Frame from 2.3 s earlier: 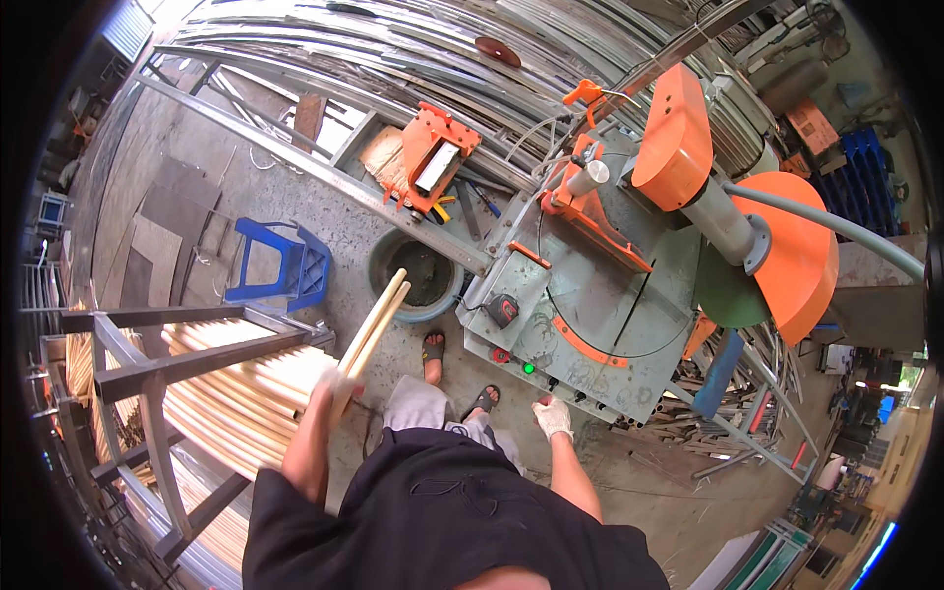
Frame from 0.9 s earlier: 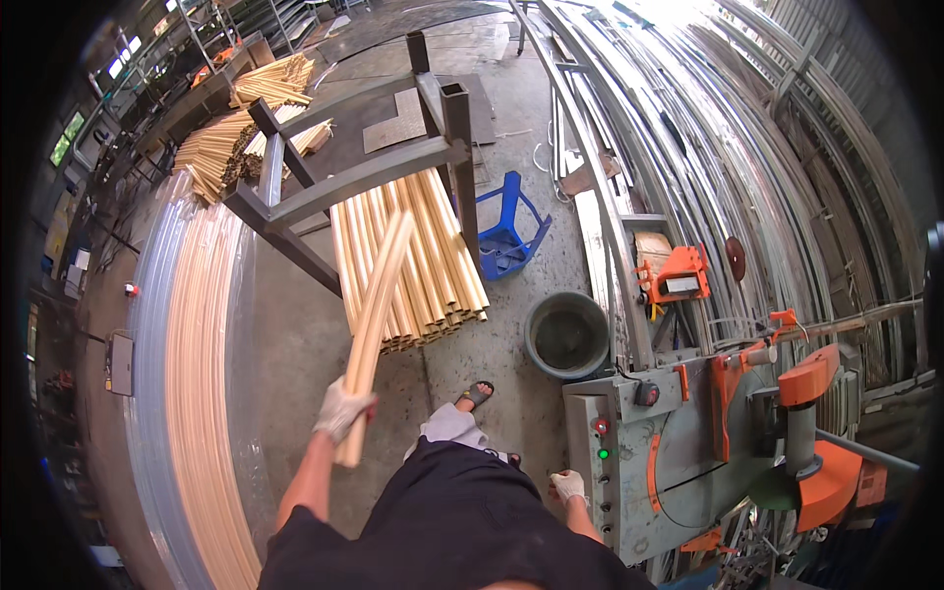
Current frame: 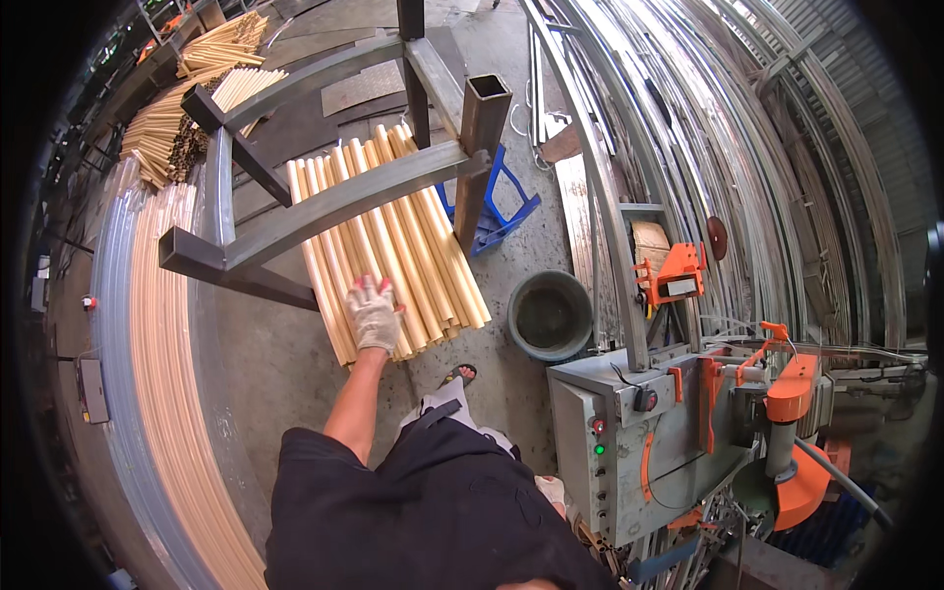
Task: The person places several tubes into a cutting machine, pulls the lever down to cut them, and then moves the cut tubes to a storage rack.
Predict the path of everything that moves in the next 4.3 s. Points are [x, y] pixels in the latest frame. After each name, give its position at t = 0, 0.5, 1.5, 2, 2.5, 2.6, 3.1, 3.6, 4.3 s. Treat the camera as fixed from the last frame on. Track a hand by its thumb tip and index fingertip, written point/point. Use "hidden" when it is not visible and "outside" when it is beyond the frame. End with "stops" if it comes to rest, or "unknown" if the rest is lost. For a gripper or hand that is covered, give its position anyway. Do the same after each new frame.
left hand: [407, 308]/[384, 275] [416, 330]/[397, 308] [105, 355]/[101, 310] [148, 364]/[156, 369] [215, 411]/[225, 416] [196, 386]/[204, 388] [139, 318]/[146, 321] [156, 266]/[166, 269] [156, 261]/[167, 264]
right hand: [534, 476]/[537, 478] [543, 446]/[544, 446] [411, 399]/[418, 397] [315, 360]/[323, 362] [240, 240]/[244, 243] [227, 233]/[232, 236] [184, 200]/[188, 201] [198, 215]/[200, 215] [200, 210]/[203, 209]

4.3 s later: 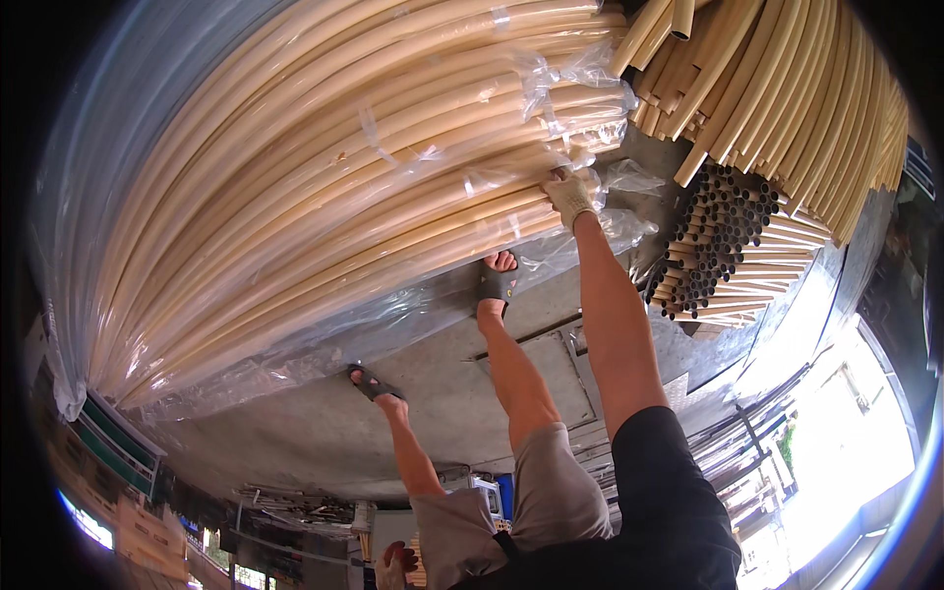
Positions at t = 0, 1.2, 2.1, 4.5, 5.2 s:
bundle of long beige tubes: [302, 301] [316, 286] [268, 405] [260, 570] outside
left hand: [392, 546]/[398, 538] [408, 523]/[411, 518] [423, 427]/[376, 398] outside outside
right hand: [559, 186]/[561, 173] [563, 176]/[567, 172] [631, 294]/[626, 298] [242, 586]/[243, 581] [245, 545]/[248, 538]

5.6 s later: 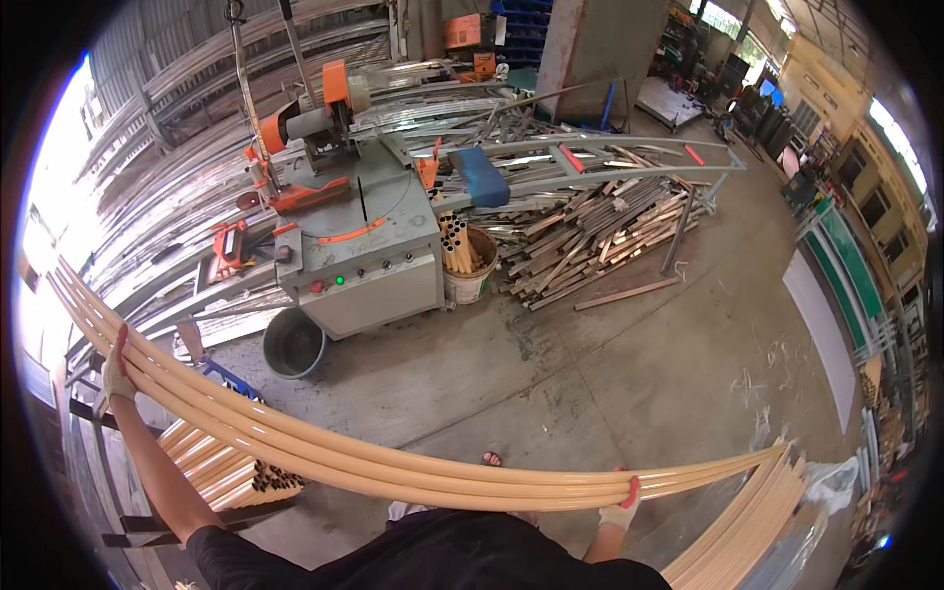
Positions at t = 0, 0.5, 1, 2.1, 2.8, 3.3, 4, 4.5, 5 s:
bundle of long beige tubes: [465, 485] [398, 385] [451, 297] [565, 174] [478, 222] [460, 200] [458, 197] [461, 214] [440, 197]
left hand: [125, 328]/[132, 331] [144, 267]/[151, 267] [192, 205]/[197, 201] [286, 165]/[282, 172] [313, 244]/[314, 259] [345, 209]/[347, 220] [340, 211]/[344, 226] [281, 243]/[267, 247] [268, 241]/[270, 249]
right hand: [641, 478]/[630, 471] [603, 424]/[595, 421] [554, 293]/[553, 297] [570, 175]/[568, 177] [547, 179]/[540, 187] [459, 191]/[454, 163] [426, 211]/[422, 189] [405, 201]/[417, 184] [403, 199]/[412, 188]

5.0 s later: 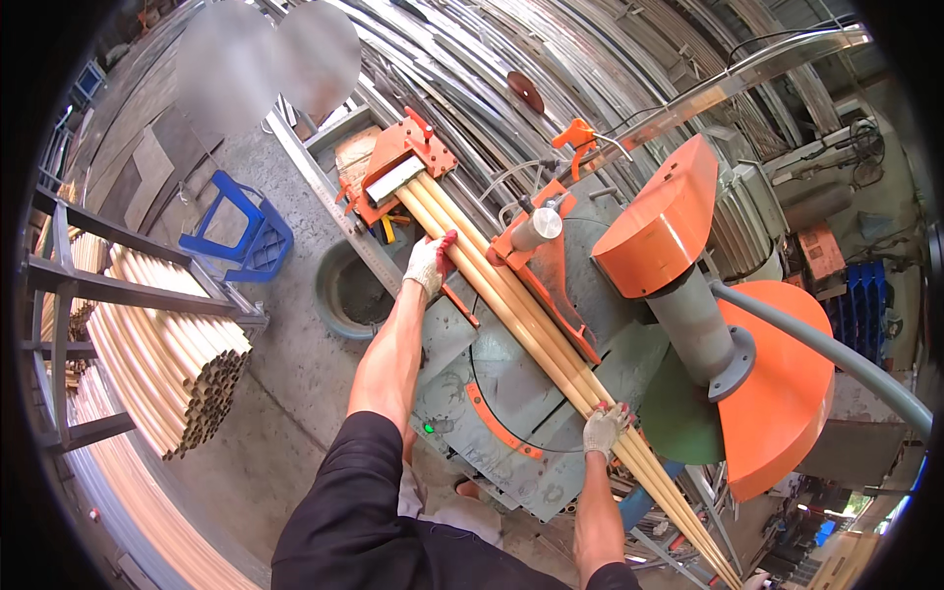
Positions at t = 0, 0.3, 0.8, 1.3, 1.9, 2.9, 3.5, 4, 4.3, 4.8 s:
bundle of long beige tubes: [617, 434] [619, 433] [616, 429] [618, 432] [618, 430] [652, 506] stops
orange chop saw head with lever: [705, 332] [705, 332] [705, 332] [705, 332] [705, 332] [697, 363] [584, 470] [579, 496] [575, 510] [577, 485]
left hand: [453, 228]/[448, 228] [447, 216]/[438, 220] [423, 203]/[421, 221] [431, 242]/[437, 210] [445, 244]/[456, 216] [345, 332]/[349, 315] outside outside outside outside
right hand: [601, 405]/[620, 402] [598, 410]/[621, 405] [513, 485]/[525, 473] [444, 456]/[451, 460] [452, 468]/[455, 469] unknown

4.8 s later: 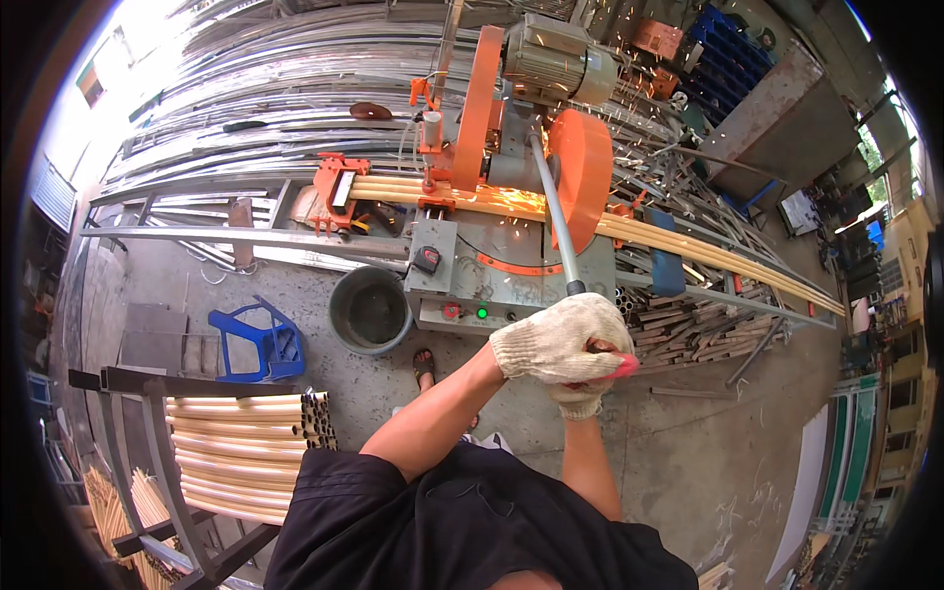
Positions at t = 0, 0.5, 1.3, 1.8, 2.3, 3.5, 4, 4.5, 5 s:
bundle of short beige tubes: hidden hidden hidden hidden hidden [454, 206] [449, 209] [447, 213] [438, 230]
orange chop saw head with lever: [535, 173] [540, 173] [543, 177] [537, 176] [540, 176] [554, 95] stops
left hand: [618, 371]/[627, 352] [618, 372]/[619, 354] [603, 377]/[611, 365] [594, 381]/[600, 375] [591, 388]/[594, 385] [405, 198]/[414, 176] [399, 212]/[408, 194] [399, 212]/[402, 202] [385, 232]/[390, 222]
right hand: [533, 363]/[581, 342] [530, 360]/[567, 344] [519, 383]/[548, 352] [517, 388]/[541, 358] [521, 392]/[534, 364] outside/[722, 5] [519, 340]/[527, 351] [510, 342]/[518, 354] [541, 390]/[546, 395]

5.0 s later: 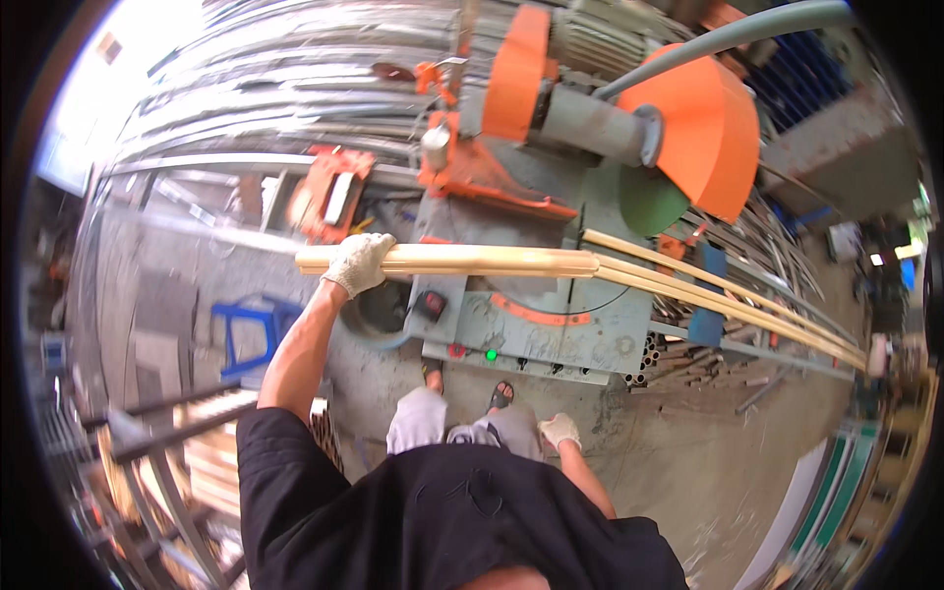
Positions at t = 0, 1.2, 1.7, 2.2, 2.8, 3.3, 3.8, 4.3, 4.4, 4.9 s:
bundle of long beige tubes: [723, 299] [723, 299] [723, 299] [723, 299] [723, 299] [737, 299] [733, 288] [709, 282] [693, 275] [592, 238]
bundle of short beige tubes: [447, 261] [368, 368] [323, 512] [246, 464] [247, 454] hidden hidden hidden hidden hidden
left hand: [383, 262]/[389, 249] [364, 375]/[360, 370] [378, 547]/[359, 546] [262, 446]/[266, 457] [260, 435]/[241, 447] [376, 466]/[344, 456] [397, 464]/[370, 458] [391, 425]/[362, 405] [384, 400]/[357, 378] [384, 305]/[372, 281]
right hand: [543, 425]/[548, 427] [580, 420]/[584, 420] [531, 387]/[534, 385] [549, 400]/[552, 401] [598, 410]/[597, 414] [650, 305]/[659, 283] [669, 276]/[672, 260] [639, 272]/[641, 250] [620, 270]/[620, 246] [523, 258]/[525, 221]

